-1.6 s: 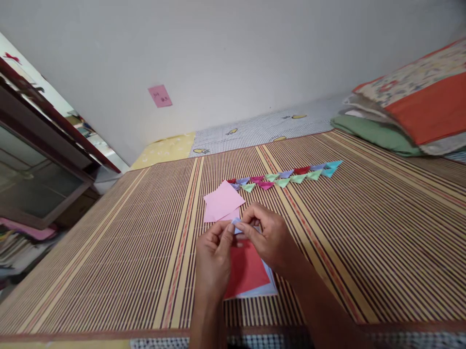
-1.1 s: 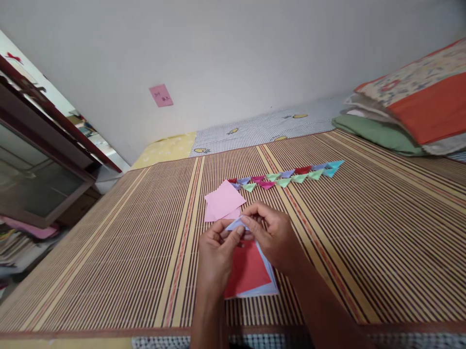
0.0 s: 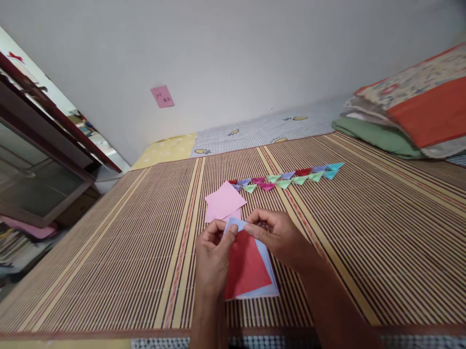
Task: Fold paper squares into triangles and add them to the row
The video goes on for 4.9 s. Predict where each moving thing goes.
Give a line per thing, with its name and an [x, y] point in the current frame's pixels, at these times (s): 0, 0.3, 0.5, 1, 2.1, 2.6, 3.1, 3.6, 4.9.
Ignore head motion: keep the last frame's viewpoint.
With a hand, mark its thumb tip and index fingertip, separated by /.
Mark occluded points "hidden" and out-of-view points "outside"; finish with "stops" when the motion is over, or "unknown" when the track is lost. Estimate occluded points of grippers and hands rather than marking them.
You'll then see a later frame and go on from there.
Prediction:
light blue folded paper: [235, 224] [236, 224] [236, 222] [244, 235] [249, 235] [231, 221] [232, 219] [230, 217] [242, 225]
left hand: [236, 225]/[234, 238] [234, 225]/[232, 238] [236, 223]/[235, 233] [240, 227]/[239, 243] [244, 224]/[244, 240] [226, 220]/[226, 238] [226, 220]/[228, 237] [224, 222]/[226, 236] [234, 223]/[239, 237]
right hand: [244, 226]/[246, 233] [248, 221]/[247, 232] [246, 218]/[249, 228] [250, 221]/[254, 235] [248, 216]/[255, 231] [236, 236]/[245, 246] [238, 232]/[249, 244] [235, 230]/[247, 243] [247, 226]/[246, 226]

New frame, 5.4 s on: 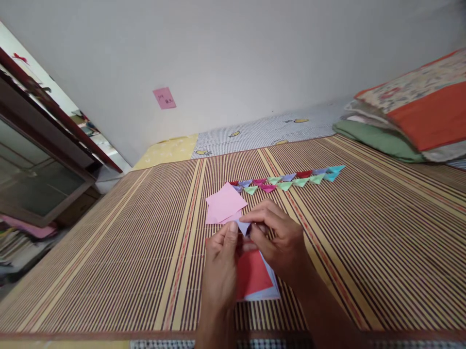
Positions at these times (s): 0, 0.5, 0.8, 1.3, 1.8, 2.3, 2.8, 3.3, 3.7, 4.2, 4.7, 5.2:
light blue folded paper: [242, 227] [239, 227] [240, 226] [249, 233] [258, 233] [254, 234] [240, 224] [240, 225] [238, 229] [231, 227] [232, 229] [236, 228]
left hand: [237, 222]/[252, 223] [237, 221]/[245, 219] [246, 225]/[242, 212] [261, 235]/[253, 219] [258, 228]/[266, 244] [260, 228]/[267, 244] [246, 222]/[247, 239] [246, 225]/[251, 237] [235, 223]/[238, 231] [227, 222]/[228, 231] [229, 223]/[229, 230] [230, 219]/[226, 218]
right hand: [255, 222]/[241, 223] [250, 223]/[240, 219] [247, 221]/[247, 226] [248, 220]/[251, 229] [250, 218]/[256, 226] [245, 218]/[252, 228] [250, 221]/[254, 234] [246, 218]/[250, 235] [245, 222]/[248, 238] [229, 241]/[238, 244] [232, 238]/[241, 244] [242, 222]/[245, 233]

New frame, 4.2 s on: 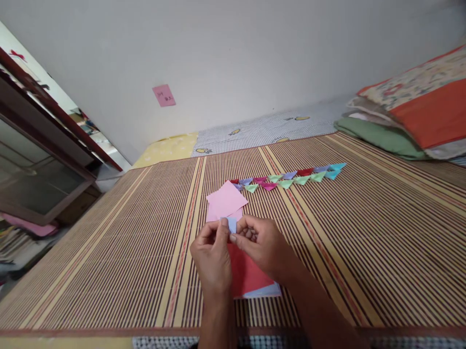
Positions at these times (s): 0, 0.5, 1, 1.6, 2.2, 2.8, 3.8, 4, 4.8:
left hand: [228, 219]/[229, 228] [229, 221]/[229, 227] [230, 217]/[226, 215] [237, 228]/[235, 219] [236, 229]/[235, 224] [235, 226]/[236, 227] [234, 222]/[233, 221] [233, 222]/[234, 222] [237, 222]/[232, 222]
right hand: [230, 239]/[239, 242] [233, 236]/[241, 242] [242, 220]/[246, 231] [245, 215]/[246, 210] [243, 229]/[241, 220] [243, 225]/[242, 223] [238, 222]/[241, 221] [238, 220]/[242, 222] [240, 219]/[244, 218]

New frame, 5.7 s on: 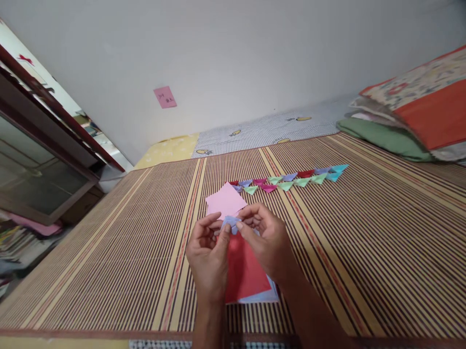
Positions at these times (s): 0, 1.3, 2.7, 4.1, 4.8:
left hand: [231, 223]/[221, 214] [236, 226]/[238, 227] [234, 223]/[230, 225] [241, 226]/[235, 233] [243, 229]/[241, 231]
right hand: [236, 223]/[237, 217] [240, 228]/[244, 232] [242, 219]/[243, 229] [243, 230]/[248, 241] [246, 227]/[250, 233]

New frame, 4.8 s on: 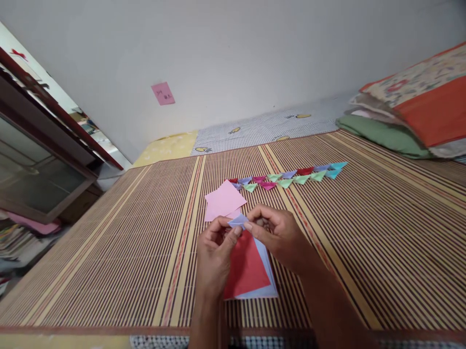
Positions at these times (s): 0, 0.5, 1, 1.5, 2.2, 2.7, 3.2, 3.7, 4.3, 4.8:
left hand: [243, 226]/[240, 228] [240, 223]/[240, 232] [234, 222]/[234, 222] [227, 217]/[235, 222] [241, 222]/[244, 217] [241, 221]/[244, 218] [233, 219]/[234, 220] [236, 220]/[241, 223] [236, 220]/[241, 223] [236, 220]/[239, 230]
right hand: [245, 224]/[250, 230] [246, 219]/[246, 228] [241, 222]/[230, 224] [239, 222]/[234, 228] [245, 222]/[244, 227] [245, 221]/[246, 226] [248, 216]/[245, 215] [239, 222]/[242, 231] [246, 221]/[246, 231] [244, 220]/[247, 231]

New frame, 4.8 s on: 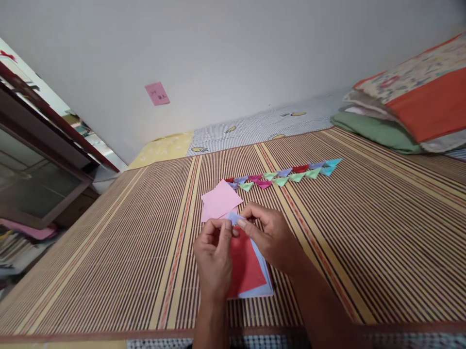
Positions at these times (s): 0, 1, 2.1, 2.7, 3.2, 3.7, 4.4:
light blue folded paper: [232, 218] [229, 219] [237, 234] [234, 227] [233, 229] [231, 229] [242, 225]
left hand: [230, 221]/[233, 230] [223, 220]/[227, 221] [237, 227]/[244, 232] [234, 225]/[233, 222] [236, 224]/[235, 228] [237, 229]/[236, 228] [236, 231]/[246, 228]
right hand: [238, 221]/[241, 231] [236, 221]/[236, 232] [240, 225]/[233, 231] [246, 217]/[246, 225] [245, 219]/[246, 228] [241, 225]/[239, 229] [251, 221]/[244, 221]

